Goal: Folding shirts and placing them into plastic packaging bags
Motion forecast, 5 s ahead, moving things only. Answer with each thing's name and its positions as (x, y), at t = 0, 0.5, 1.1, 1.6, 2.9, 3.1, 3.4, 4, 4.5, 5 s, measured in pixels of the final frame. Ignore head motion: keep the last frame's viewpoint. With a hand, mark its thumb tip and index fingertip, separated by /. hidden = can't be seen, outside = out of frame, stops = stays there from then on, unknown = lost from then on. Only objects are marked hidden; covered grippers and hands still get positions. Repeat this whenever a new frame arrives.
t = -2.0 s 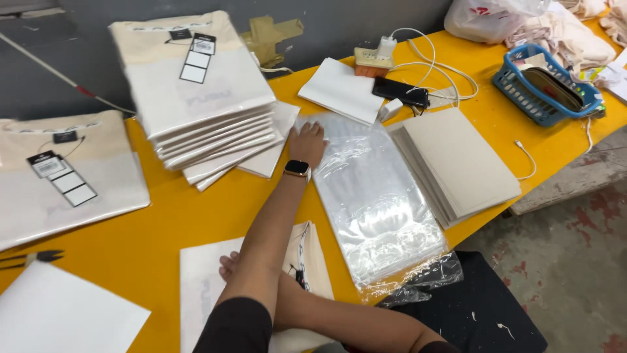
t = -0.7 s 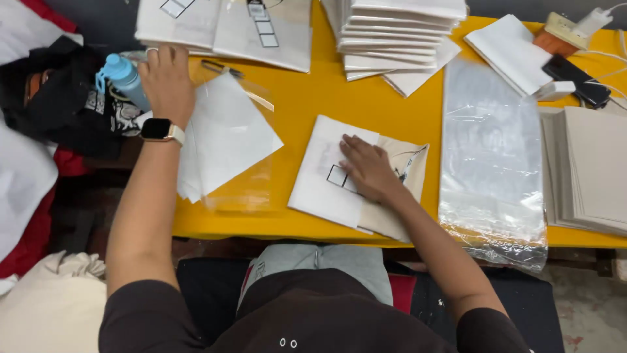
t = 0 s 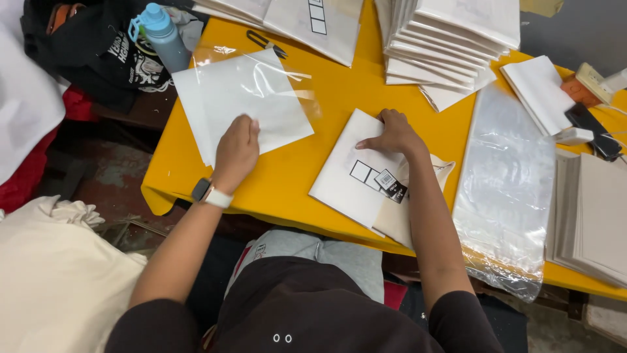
folded cream and white shirt with tags: (380, 180) (374, 178) (359, 174) (354, 171) (356, 172) (358, 172) (351, 173) stops
clear plastic packaging bag: (257, 93) (280, 72) (273, 76) (269, 84) (303, 99) (307, 98) (300, 97) (295, 114) (303, 97) (301, 114)
left hand: (260, 126)/(256, 134) (310, 109)/(313, 100) (322, 97)/(322, 79) (307, 117)/(314, 106) (318, 144)/(348, 126) (301, 146)/(303, 122) (274, 161)/(276, 160) (291, 189)/(294, 189) (271, 166)/(281, 163) (283, 187)/(292, 188)
right hand: (358, 147)/(378, 125) (362, 137)/(379, 114) (348, 132)/(368, 106) (350, 128)/(372, 107) (351, 126)/(373, 92) (347, 127)/(363, 92) (346, 129)/(354, 105) (347, 127)/(353, 108) (362, 122)/(357, 114) (361, 127)/(355, 119)

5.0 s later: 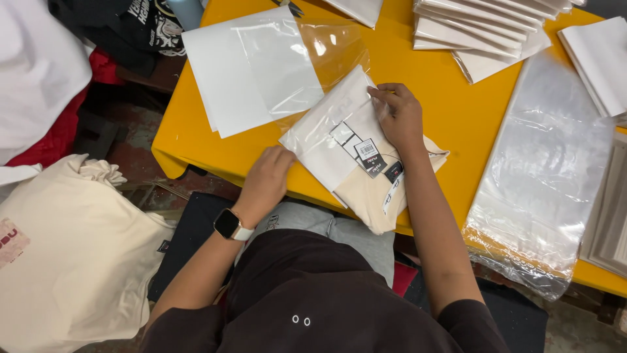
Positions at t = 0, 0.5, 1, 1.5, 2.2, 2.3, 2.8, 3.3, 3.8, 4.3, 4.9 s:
folded cream and white shirt with tags: (362, 149) (360, 149) (362, 150) (364, 150) (372, 152) (372, 153) (368, 147) (349, 136) (360, 155) (367, 164) (382, 180)
clear plastic packaging bag: (309, 83) (315, 70) (315, 77) (302, 95) (343, 117) (341, 119) (344, 121) (354, 138) (369, 155) (373, 158) (384, 175)
left hand: (285, 161)/(295, 163) (267, 137)/(275, 133) (268, 141)/(273, 140) (299, 173)/(303, 171) (349, 197)/(348, 197) (353, 194)/(359, 186) (357, 202)/(388, 192) (397, 238)/(445, 219) (359, 113)/(351, 93) (365, 110)/(353, 93) (346, 126)/(359, 106)
right hand: (375, 101)/(368, 91) (367, 106)/(362, 100) (369, 106)/(363, 101) (373, 104)/(367, 97) (430, 154)/(426, 134) (421, 191)/(431, 134) (424, 193)/(419, 149) (420, 159)/(444, 134) (421, 213)/(413, 215) (426, 185)/(434, 174) (532, 168)/(515, 157)

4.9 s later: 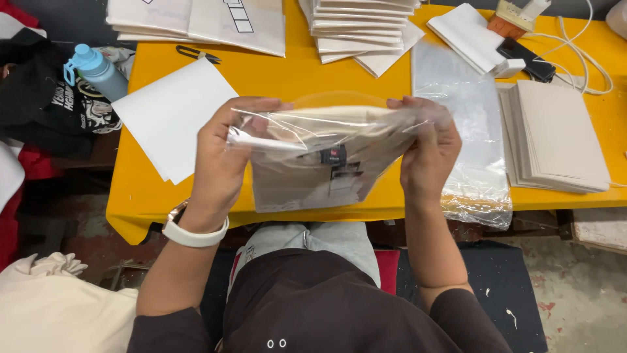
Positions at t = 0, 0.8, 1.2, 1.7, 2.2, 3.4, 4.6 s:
folded cream and white shirt with tags: (318, 157) (305, 115) (308, 150) (299, 106) (299, 129) (293, 99) (294, 98)
clear plastic packaging bag: (318, 152) (310, 138) (310, 167) (301, 128) (301, 144) (298, 115) (301, 118)
left hand: (270, 117)/(276, 102) (255, 162)/(262, 153) (268, 202)/(259, 177) (272, 152)/(256, 120) (271, 185)/(269, 171) (293, 161)/(297, 130) (291, 159)/(290, 129)
right hand: (423, 111)/(411, 109) (394, 149)/(396, 153) (361, 216)/(360, 178) (347, 158)/(348, 130) (342, 177)/(341, 168) (283, 202)/(280, 204) (464, 265)/(459, 261)

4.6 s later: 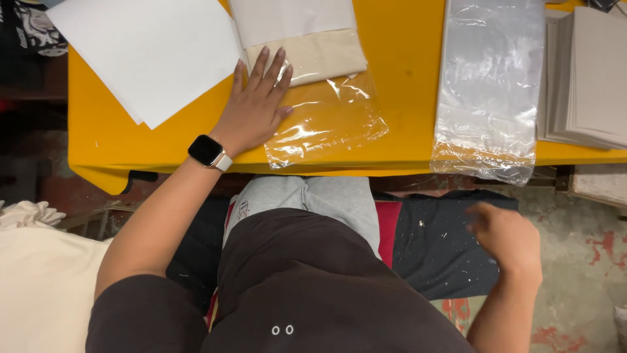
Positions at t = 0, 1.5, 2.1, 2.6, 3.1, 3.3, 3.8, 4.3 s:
folded cream and white shirt with tags: (297, 24) (318, 58) (313, 58) (314, 58) (310, 83) (310, 82) (311, 81) (312, 89)
clear plastic packaging bag: (306, 54) (318, 58) (313, 58) (314, 58) (310, 83) (310, 82) (311, 81) (312, 89)
left hand: (292, 109)/(291, 68) (267, 101)/(274, 106) (258, 89)/(256, 97) (313, 60)/(293, 21) (321, 109)/(312, 51) (324, 111)/(314, 43) (323, 108)/(314, 47) (305, 47)/(282, 6)
right hand: (474, 230)/(467, 225) (388, 91)/(375, 102) (375, 79)/(372, 97) (371, 80)/(372, 100) (364, 95)/(356, 82) (321, 58)/(313, 23) (313, 65)/(308, 31) (334, 40)/(345, 13)

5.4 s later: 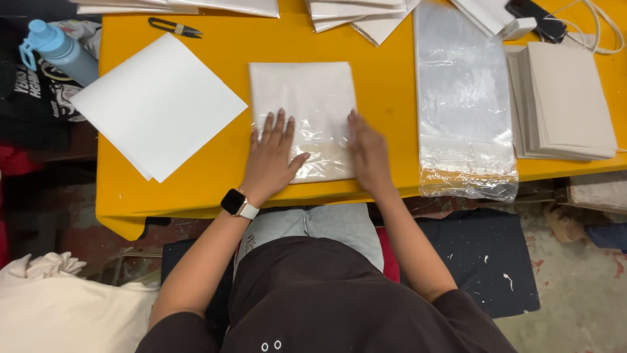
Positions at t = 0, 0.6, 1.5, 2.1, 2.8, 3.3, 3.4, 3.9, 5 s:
folded cream and white shirt with tags: (305, 122) (312, 119) (311, 125) (314, 127) (306, 130) (305, 132) (304, 130) (327, 76) (333, 100)
clear plastic packaging bag: (305, 122) (312, 119) (311, 125) (314, 127) (306, 130) (305, 132) (304, 130) (327, 76) (333, 100)
left hand: (308, 155)/(293, 121) (286, 145)/(269, 116) (298, 153)/(283, 123) (299, 125)/(266, 92) (305, 116)/(294, 87) (260, 99)/(246, 92) (258, 109)/(242, 106) (240, 75)/(229, 61) (329, 104)/(331, 76)
right hand: (350, 142)/(350, 121) (361, 143)/(376, 121) (360, 125)/(364, 125) (347, 115)/(358, 86) (308, 114)/(303, 89) (349, 84)/(357, 83) (346, 86)/(354, 92) (376, 51)/(380, 42) (338, 106)/(337, 81)

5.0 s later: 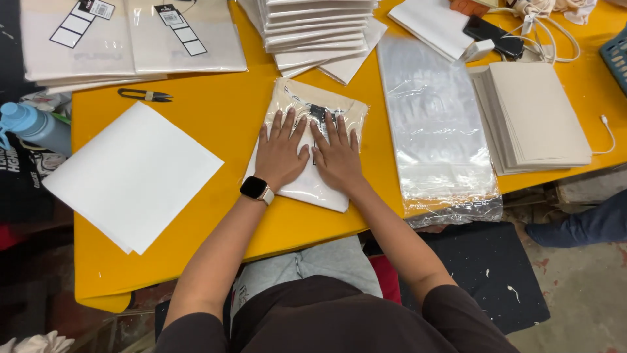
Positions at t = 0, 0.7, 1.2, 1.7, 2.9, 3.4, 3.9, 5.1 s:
folded cream and white shirt with tags: (310, 143) (308, 157) (328, 148) outside outside outside outside outside
clear plastic packaging bag: (310, 143) (308, 157) (328, 148) outside outside outside outside outside
tall stack of bagged shirts: (315, 31) (315, 31) (315, 31) (315, 31) (315, 31) (315, 31) outside outside
white paper sheets: (133, 176) (133, 176) (133, 176) (133, 176) (194, 184) (206, 195) stops
left hand: (306, 148)/(304, 120) (289, 143)/(279, 115) (289, 148)/(280, 109) outside (167, 170)/(141, 150) (229, 54)/(229, 51) (282, 19)/(273, 32) outside
right hand: (314, 148)/(311, 124) (336, 129)/(318, 123) (365, 168)/(377, 152) outside (334, 171)/(333, 155) outside/(382, 13) outside outside

